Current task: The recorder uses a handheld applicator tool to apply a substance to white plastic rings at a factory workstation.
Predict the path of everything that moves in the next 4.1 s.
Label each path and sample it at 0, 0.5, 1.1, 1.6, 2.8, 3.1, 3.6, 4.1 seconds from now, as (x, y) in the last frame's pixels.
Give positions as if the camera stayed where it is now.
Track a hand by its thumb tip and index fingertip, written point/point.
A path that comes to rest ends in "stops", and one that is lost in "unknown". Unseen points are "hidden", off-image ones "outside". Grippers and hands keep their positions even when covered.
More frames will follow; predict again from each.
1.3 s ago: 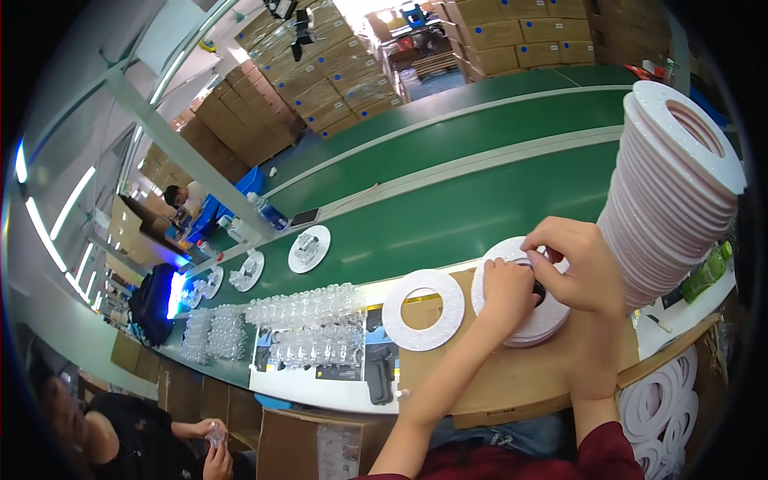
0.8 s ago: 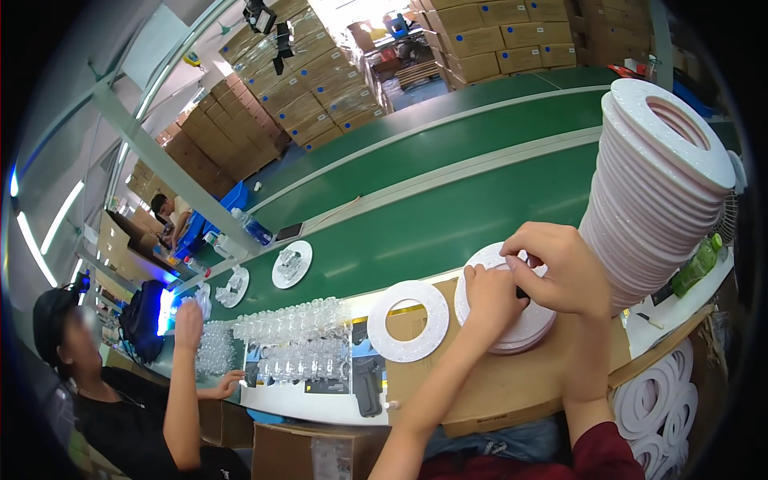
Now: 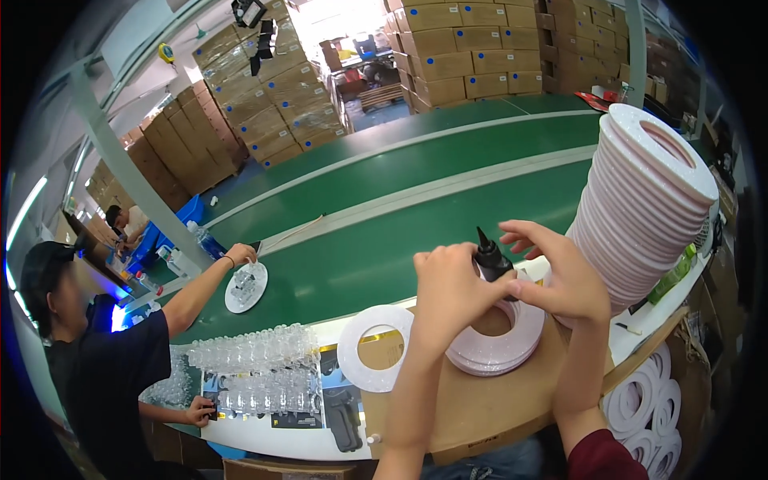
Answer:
black glue bottle with pointed nozzle: (493, 262) (502, 249) (527, 233) (512, 210) (496, 202) hidden hidden hidden
left hand: (507, 277)/(477, 275) (498, 261)/(473, 258) (464, 313)/(439, 297) (558, 277)/(543, 246) (507, 270)/(490, 242) (478, 266)/(458, 240) (461, 278)/(443, 257) (433, 283)/(414, 265)
right hand: (515, 286)/(509, 226) (492, 273)/(494, 228) (516, 253)/(526, 212) (493, 237)/(503, 196) (484, 252)/(489, 224) (476, 266)/(491, 255) (484, 280)/(498, 268) (460, 310)/(472, 293)

